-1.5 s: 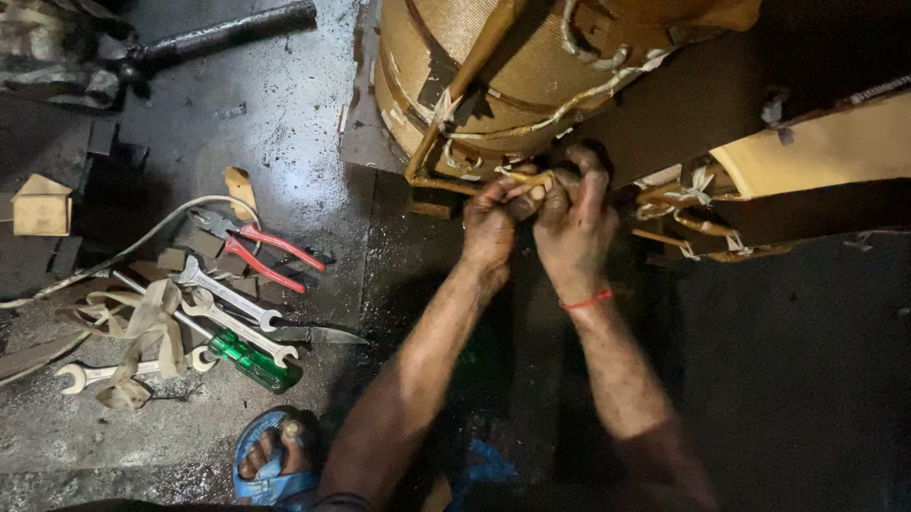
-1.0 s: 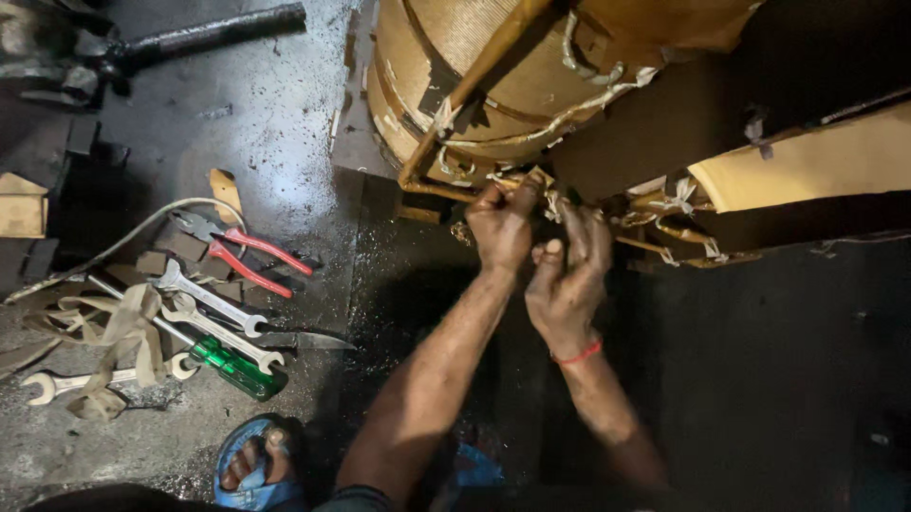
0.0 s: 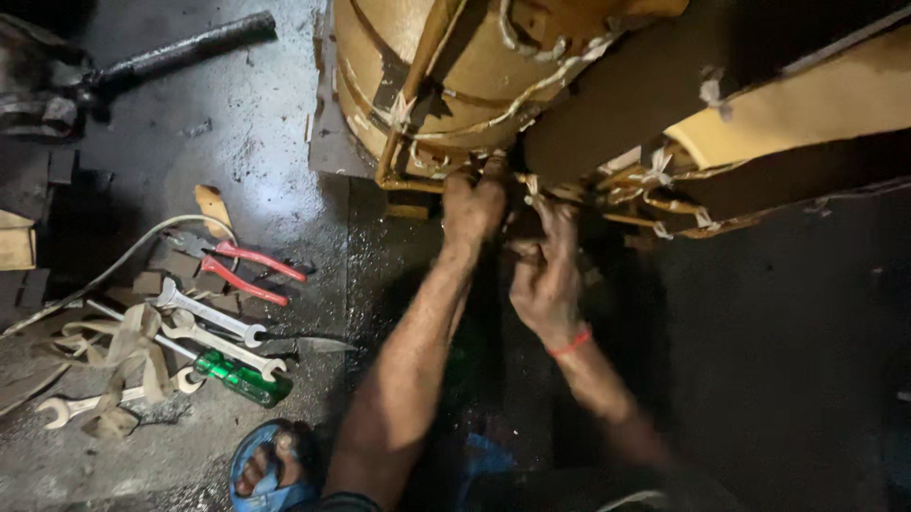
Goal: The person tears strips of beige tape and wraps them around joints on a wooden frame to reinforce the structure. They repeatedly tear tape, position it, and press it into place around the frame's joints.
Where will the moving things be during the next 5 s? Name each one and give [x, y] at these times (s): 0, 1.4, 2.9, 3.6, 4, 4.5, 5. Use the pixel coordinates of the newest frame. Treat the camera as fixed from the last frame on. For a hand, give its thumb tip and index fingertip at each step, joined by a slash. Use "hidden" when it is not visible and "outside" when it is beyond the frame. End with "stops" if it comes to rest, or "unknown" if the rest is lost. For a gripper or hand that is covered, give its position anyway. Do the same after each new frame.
beige paper tape strip: hidden hidden hidden outside outside outside [400, 442]
left hand: [501, 153]/[499, 158] [479, 213]/[493, 172] [626, 292]/[647, 238] outside outside outside/[316, 489] outside/[352, 510]
right hand: [529, 244]/[556, 203] [515, 229]/[511, 182] [509, 327]/[538, 280] outside [434, 474]/[387, 417] [403, 465]/[386, 387] [422, 394]/[426, 345]

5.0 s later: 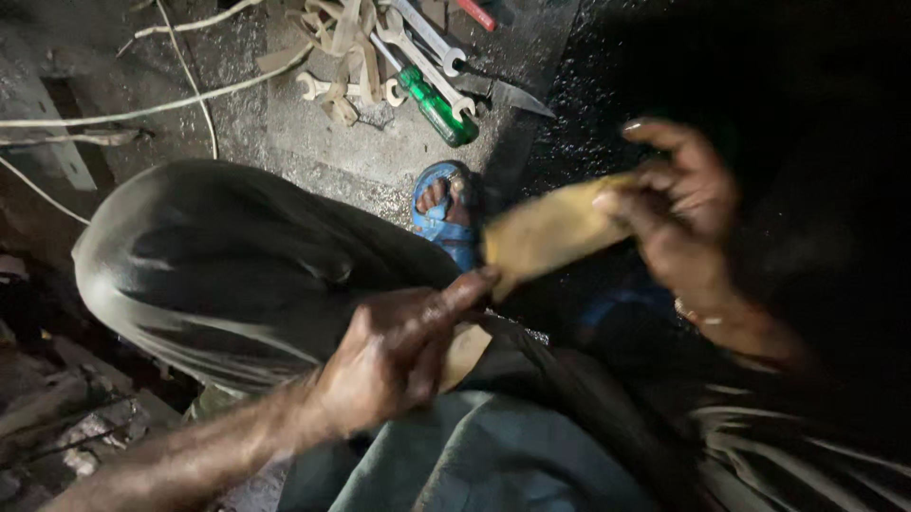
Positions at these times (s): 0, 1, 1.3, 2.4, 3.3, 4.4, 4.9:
beige paper tape strip: [555, 230] [627, 113] [608, 110] [507, 127] [670, 112] [555, 167] [559, 162]
left hand: [451, 344]/[477, 268] [580, 108]/[583, 99] [560, 96]/[568, 97] [459, 139]/[462, 87] [638, 132]/[654, 111] [586, 152]/[602, 128] [595, 117]/[617, 116]
right hand: [604, 192]/[641, 130] [694, 109]/[800, 35] [689, 129]/[773, 50] [568, 139]/[674, 30] [662, 130]/[773, 22] [615, 148]/[658, 73] [629, 145]/[612, 90]

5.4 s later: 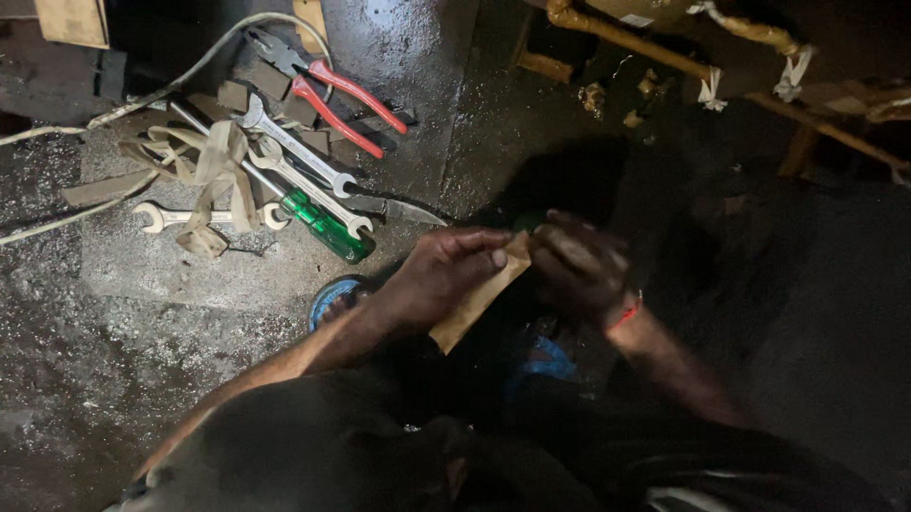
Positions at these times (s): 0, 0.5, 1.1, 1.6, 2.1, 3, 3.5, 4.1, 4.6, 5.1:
beige paper tape strip: [481, 296] [467, 291] [470, 268] [474, 278] [492, 281] [458, 277] [514, 295] [554, 316] [536, 311] [532, 237]
bundle of off-white cloth tape: [211, 174] [211, 174] [211, 174] [211, 174] [211, 174] [208, 180] [409, 176] [663, 109] [607, 103] [320, 137]
left hand: [504, 257]/[519, 239] [485, 245]/[500, 229] [495, 239]/[519, 233] [509, 242]/[521, 221] [481, 256]/[503, 230] [297, 225]/[247, 162] [397, 185]/[400, 153] [606, 71]/[632, 64] [585, 65]/[607, 57] [302, 156]/[278, 84]
right hand: [534, 254]/[532, 245] [523, 235]/[507, 220] [560, 254]/[544, 229] [545, 235]/[514, 212] [563, 249]/[553, 221] [495, 247]/[484, 232] [546, 255]/[543, 244] [600, 275]/[588, 260] [584, 274]/[561, 262] [576, 229]/[564, 211]

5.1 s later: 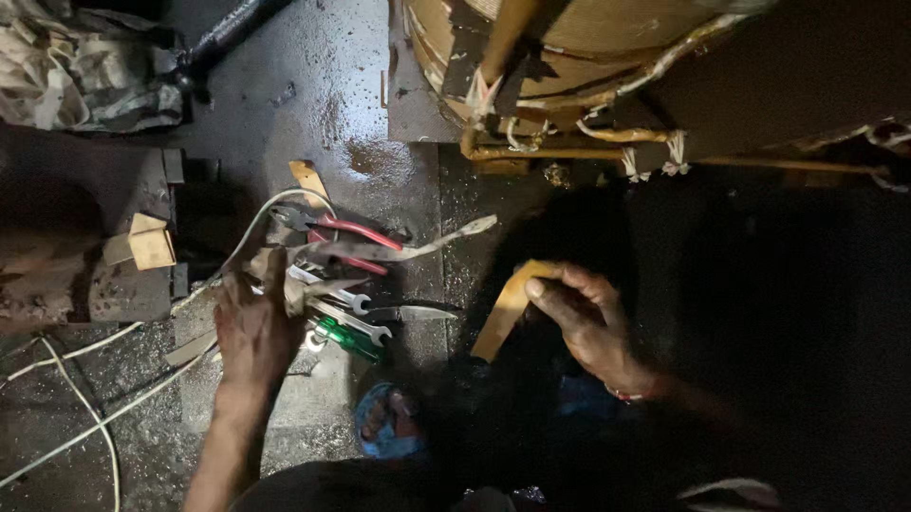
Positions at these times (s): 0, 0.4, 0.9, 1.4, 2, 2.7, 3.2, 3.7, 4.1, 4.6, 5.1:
beige paper tape strip: [505, 309] [479, 294] [480, 302] [458, 318] [456, 295] [526, 203] [525, 194] [538, 157] [522, 167] [528, 179] [518, 147]
bundle of off-white cloth tape: [320, 270] [395, 251] [317, 269] stops
left hand: [309, 289]/[280, 243] [373, 225]/[372, 230] [472, 309]/[460, 258] [466, 288]/[469, 283] [478, 241]/[472, 251] [526, 152]/[535, 138] [548, 149]/[557, 127] [528, 147]/[540, 138] [513, 147]/[531, 136] [531, 141]/[541, 127] [537, 152]/[536, 129]
right hand: [539, 293]/[526, 279] [500, 280]/[514, 219] [501, 294]/[512, 239] [522, 167]/[547, 120] [521, 167]/[563, 123] [569, 172]/[607, 127] [558, 141]/[560, 122] [564, 140]/[563, 129] [540, 156]/[537, 146] [550, 180]/[531, 163] [527, 154]/[522, 129]

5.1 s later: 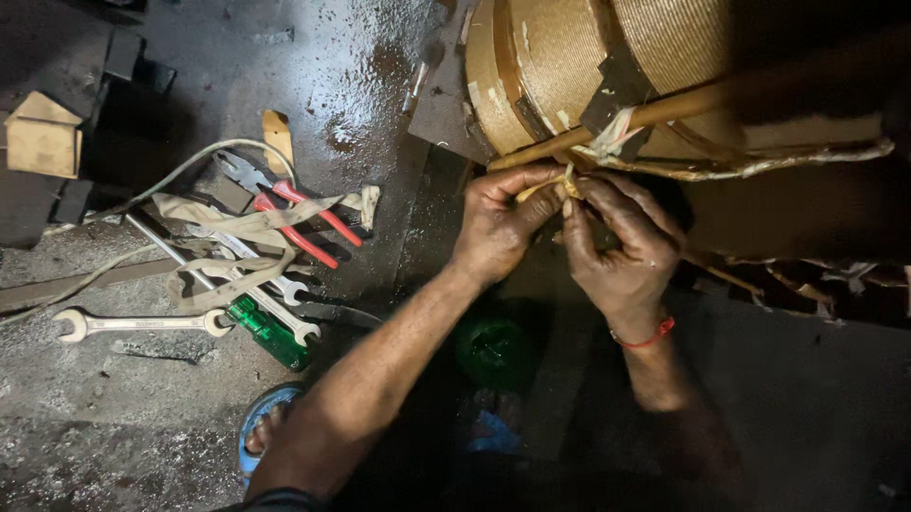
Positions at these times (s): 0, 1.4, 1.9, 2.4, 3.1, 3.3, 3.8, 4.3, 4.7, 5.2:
beige paper tape strip: [555, 186] [617, 182] [606, 171] [588, 177] [583, 203] [573, 206] [598, 218] [613, 180] [566, 188] [584, 190]
left hand: [560, 195]/[566, 175] [562, 192]/[568, 179] [559, 189]/[564, 176] [569, 189]/[569, 181] [536, 218]/[551, 198] [555, 201]/[538, 225] [578, 200]/[587, 177] [586, 192]/[592, 192] [564, 205]/[567, 172] [570, 205]/[574, 193]
right hand: [572, 199]/[581, 175] [607, 182]/[573, 195] [540, 254]/[554, 228] [551, 251]/[564, 243] [592, 282]/[618, 287] [575, 234]/[599, 193] [630, 235]/[648, 205] [642, 315]/[633, 288] [562, 285]/[576, 257] [560, 270]/[573, 245]

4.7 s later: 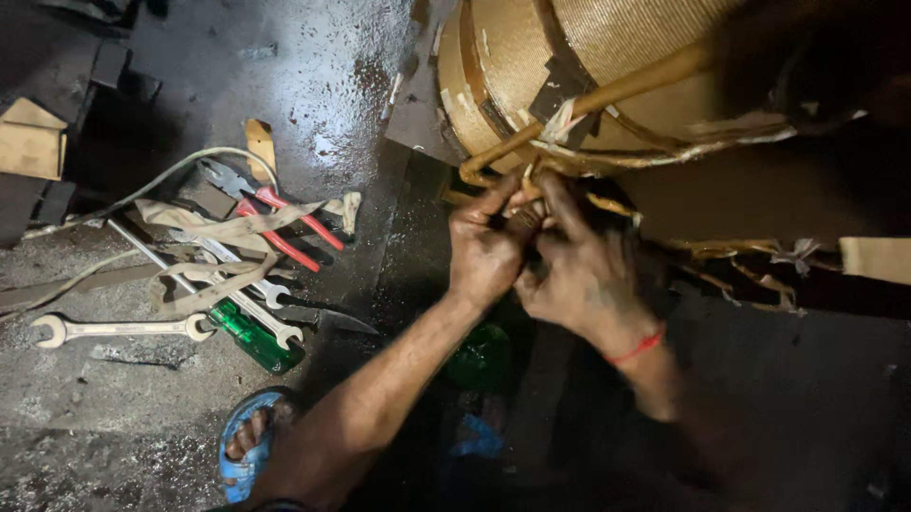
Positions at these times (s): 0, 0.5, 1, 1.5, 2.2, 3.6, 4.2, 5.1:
beige paper tape strip: [532, 185] [549, 186] [546, 192] [558, 208] [568, 208] [529, 181] [539, 193] [544, 194]
left hand: [531, 200]/[533, 170] [537, 202]/[541, 190] [530, 215]/[537, 182] [555, 197]/[560, 211] [562, 195]/[558, 188] [545, 193]/[547, 178] [544, 205]/[520, 161] [527, 215]/[534, 181]
right hand: [533, 277]/[545, 250] [529, 261]/[540, 237] [541, 258]/[560, 241] [583, 229]/[584, 213] [588, 226]/[603, 212] [538, 249]/[553, 240] [551, 258]/[564, 246] [526, 343]/[534, 313]

